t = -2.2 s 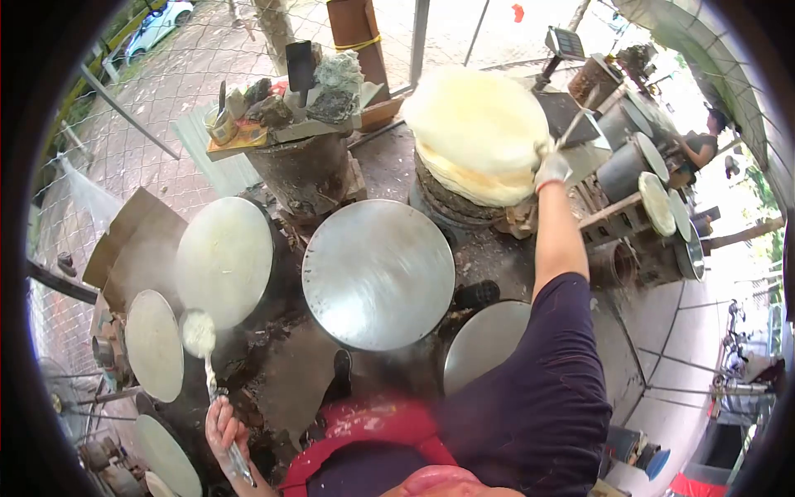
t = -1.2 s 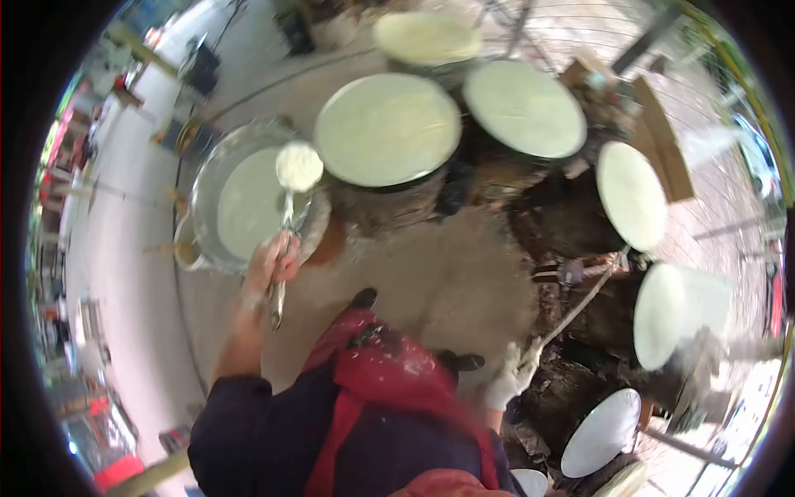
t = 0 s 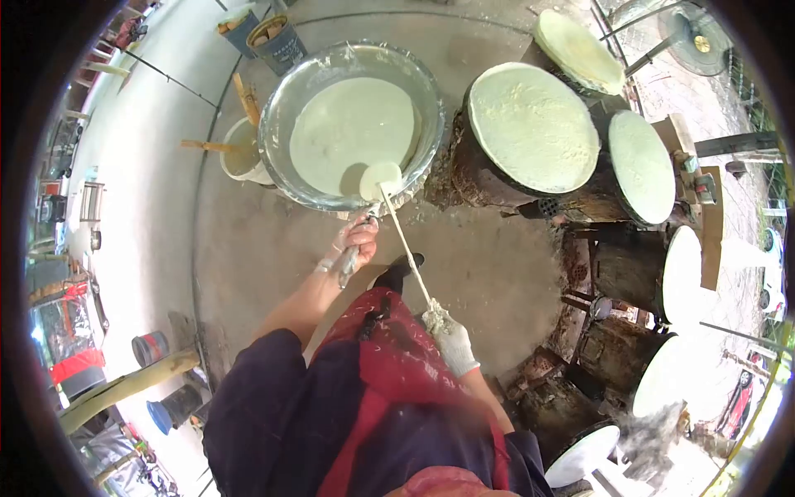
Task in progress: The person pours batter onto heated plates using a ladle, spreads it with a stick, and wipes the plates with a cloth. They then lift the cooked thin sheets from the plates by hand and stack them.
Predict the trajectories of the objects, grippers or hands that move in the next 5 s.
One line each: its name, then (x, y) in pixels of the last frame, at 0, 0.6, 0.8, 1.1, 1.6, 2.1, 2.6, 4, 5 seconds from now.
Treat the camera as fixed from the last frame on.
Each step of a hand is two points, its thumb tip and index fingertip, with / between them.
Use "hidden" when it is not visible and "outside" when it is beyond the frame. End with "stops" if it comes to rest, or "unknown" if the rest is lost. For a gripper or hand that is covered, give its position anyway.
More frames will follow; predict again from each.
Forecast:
metal ladle: (369, 217) (353, 57) (529, 103) (625, 342) (621, 488) (597, 467) (632, 457) (639, 435) (620, 434)
batter-coated spreading stick: (409, 253) (549, 259) (565, 320) (564, 396) (549, 495) (563, 485) (583, 480) (592, 473) (586, 466)
left hand: (359, 213)/(366, 218) (358, 66)/(368, 88) (513, 128)/(503, 157) (619, 328)/(612, 348) (620, 488)/(614, 487) (594, 467)/(595, 463) (630, 453)/(629, 451) (631, 435)/(631, 436) (620, 430)/(624, 425)
right hand: (431, 322)/(433, 306) (513, 327)/(530, 316) (521, 362)/(534, 357) (517, 419)/(526, 417) (530, 487)/(528, 489) (563, 473)/(558, 474) (570, 477)/(569, 477) (567, 487)/(567, 483) (563, 486)/(563, 479)

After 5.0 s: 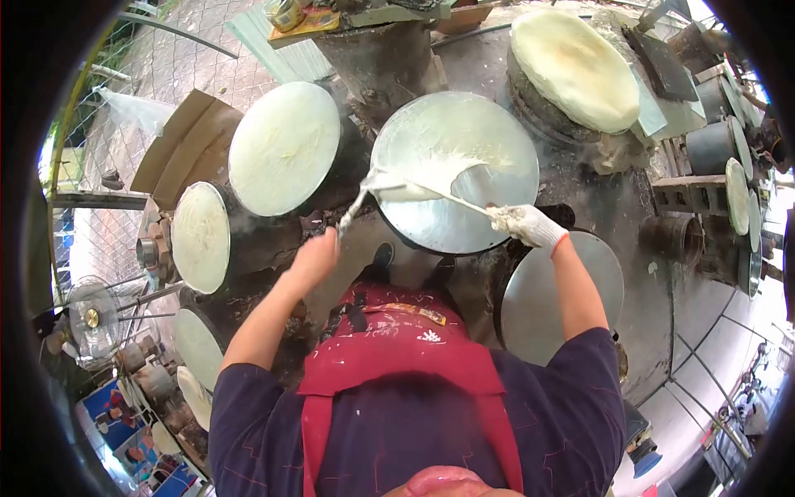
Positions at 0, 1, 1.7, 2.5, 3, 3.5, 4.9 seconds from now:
metal ladle: (349, 216) (251, 240) (305, 266) (347, 249) (480, 152) (422, 189) (611, 286)
batter-coated spreading stick: (445, 196) (389, 205) (481, 225) (523, 229) (509, 244) (445, 216) (594, 337)
left hand: (338, 243)/(330, 241) (259, 261)/(263, 267) (314, 286)/(317, 295) (354, 273)/(355, 283) (478, 166)/(471, 173) (431, 198)/(426, 202) (594, 311)/(588, 309)
right hand: (498, 223)/(491, 217) (404, 264)/(411, 272) (480, 272)/(489, 267) (496, 273)/(497, 264) (499, 289)/(494, 286) (420, 265)/(418, 259) (557, 373)/(563, 365)

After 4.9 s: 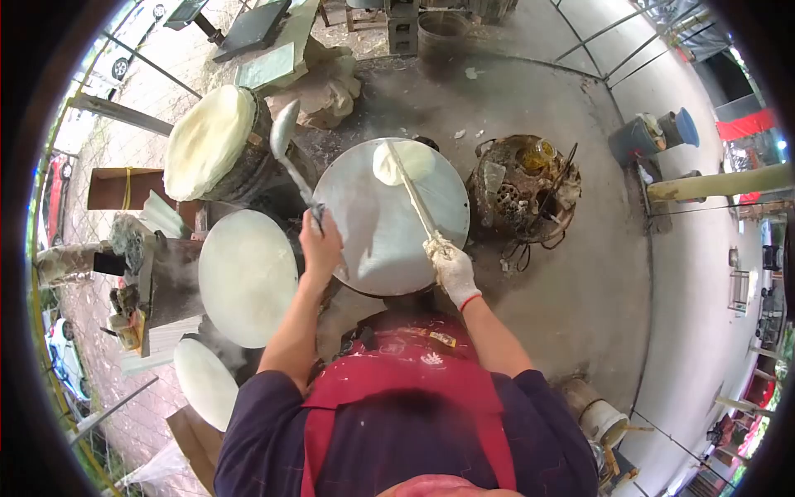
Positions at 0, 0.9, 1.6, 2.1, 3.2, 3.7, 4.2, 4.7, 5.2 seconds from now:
metal ladle: (306, 193) (287, 282) (314, 310) (313, 311) (307, 360) (306, 396) (341, 386) (377, 372) (384, 372)
batter-coated spreading stick: (412, 195) (410, 173) (389, 173) (370, 202) (338, 272) (358, 281) (418, 240) (437, 193) (419, 166)
left hand: (330, 214)/(329, 219) (303, 302)/(305, 309) (334, 324)/(338, 329) (331, 322)/(336, 330) (331, 381)/(333, 381) (330, 415)/(333, 416) (367, 401)/(370, 401) (401, 384)/(406, 386) (406, 382)/(413, 386)
right hand: (440, 250)/(438, 239) (442, 223)/(437, 214) (443, 189)/(431, 180) (428, 192)/(416, 192) (369, 315)/(373, 318) (406, 312)/(413, 313) (458, 281)/(466, 277) (485, 225)/(492, 225) (456, 172)/(457, 163)

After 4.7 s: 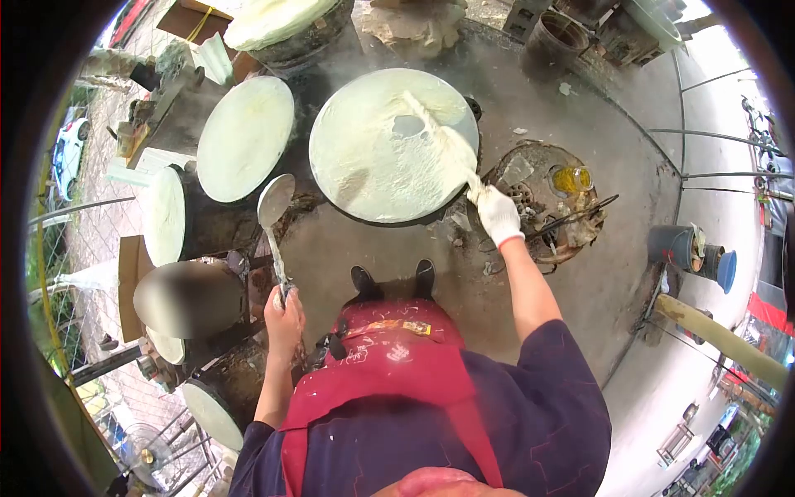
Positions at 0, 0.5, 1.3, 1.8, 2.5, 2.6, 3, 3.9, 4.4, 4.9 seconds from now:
metal ladle: (278, 263) (285, 268) (289, 232) (307, 196) (355, 187) (358, 188) (251, 215) (179, 426) (195, 445) (224, 467)
batter-coated spreading stick: (443, 142) (444, 111) (448, 163) (443, 160) (417, 195) (382, 201) (349, 196) (139, 306) (125, 300) (135, 404)
thin round cooked sheet with browned spots: (166, 345) (166, 345) (166, 345) (166, 345) (166, 345) (166, 345) (166, 345) (166, 345) (159, 327) (147, 377)
left hand: (293, 289)/(296, 295) (297, 290)/(301, 299) (303, 257)/(310, 265) (317, 213)/(318, 225) (369, 187)/(369, 196) (365, 187)/(366, 194) (239, 237)/(253, 239) (185, 432)/(184, 426) (200, 454)/(193, 447) (229, 470)/(221, 465)
right hand: (471, 197)/(481, 203) (476, 136)/(484, 130) (464, 217)/(462, 204) (457, 202)/(457, 191) (412, 236)/(413, 228) (398, 240)/(396, 234) (415, 238)/(414, 220) (159, 313)/(159, 309) (140, 298)/(137, 295) (133, 378)/(131, 379)

